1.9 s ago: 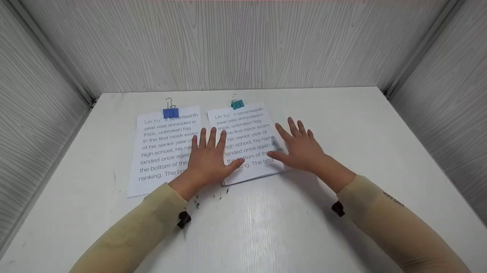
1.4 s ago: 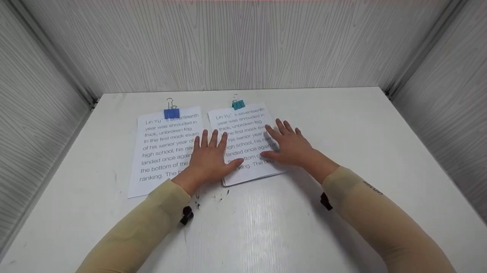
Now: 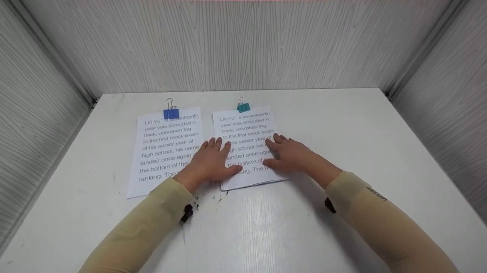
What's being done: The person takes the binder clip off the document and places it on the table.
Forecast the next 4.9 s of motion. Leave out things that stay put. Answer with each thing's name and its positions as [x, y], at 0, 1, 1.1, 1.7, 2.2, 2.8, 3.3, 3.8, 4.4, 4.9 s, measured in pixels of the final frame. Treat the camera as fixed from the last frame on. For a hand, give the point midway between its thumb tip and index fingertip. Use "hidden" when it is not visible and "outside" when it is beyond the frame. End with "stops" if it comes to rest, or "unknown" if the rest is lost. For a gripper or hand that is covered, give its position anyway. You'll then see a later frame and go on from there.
stack of printed white paper: [248, 144] [263, 162] [264, 166] [271, 176] [273, 184] stops
teal binder clip: [243, 107] [260, 121] [261, 122] [268, 130] [270, 136] stops
right hand: [262, 148] [277, 170] [279, 173] unknown

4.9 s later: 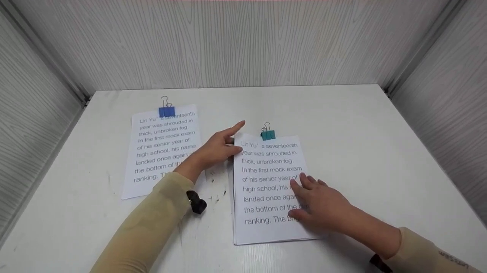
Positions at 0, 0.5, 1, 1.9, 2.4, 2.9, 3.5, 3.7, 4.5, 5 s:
stack of printed white paper: [272, 185] [272, 185] [272, 185] [279, 186] stops
teal binder clip: [268, 134] [268, 134] [269, 133] [280, 130] [283, 130] [284, 123] [333, 115] [354, 120] [379, 141] [380, 142]
left hand: [243, 133] [244, 141] [244, 141] [250, 140] stops
right hand: [287, 194] [288, 193] [298, 163] [285, 106] [275, 116] [278, 108] [329, 101] [351, 106] [376, 126] [377, 128]

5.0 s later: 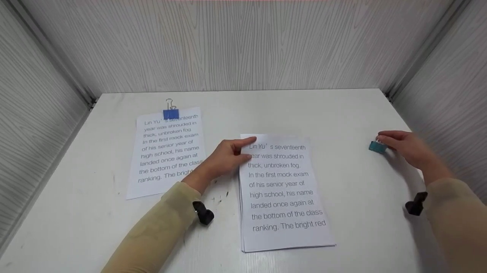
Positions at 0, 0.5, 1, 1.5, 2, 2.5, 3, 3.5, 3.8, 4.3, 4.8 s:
stack of printed white paper: [282, 188] [279, 188] [279, 186] [279, 186] [283, 181] [300, 171] [314, 167] [325, 168] stops
left hand: [251, 144] [250, 145] [250, 146] [258, 189] unknown
right hand: [375, 132] [373, 125] [325, 142] [297, 187] [302, 191] [318, 180] [331, 176] [341, 177] [341, 177] [328, 163] [264, 150]

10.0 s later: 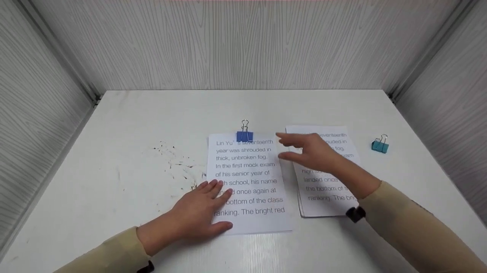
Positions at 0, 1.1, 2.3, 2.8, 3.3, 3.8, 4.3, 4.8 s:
stack of printed white paper: [246, 180] [246, 179] [245, 178] [246, 178] [246, 178] [245, 182] [244, 187] [244, 192]
right hand: [273, 143] [265, 129] [263, 128] [262, 135] [263, 133] [265, 135] [265, 139] [264, 141]

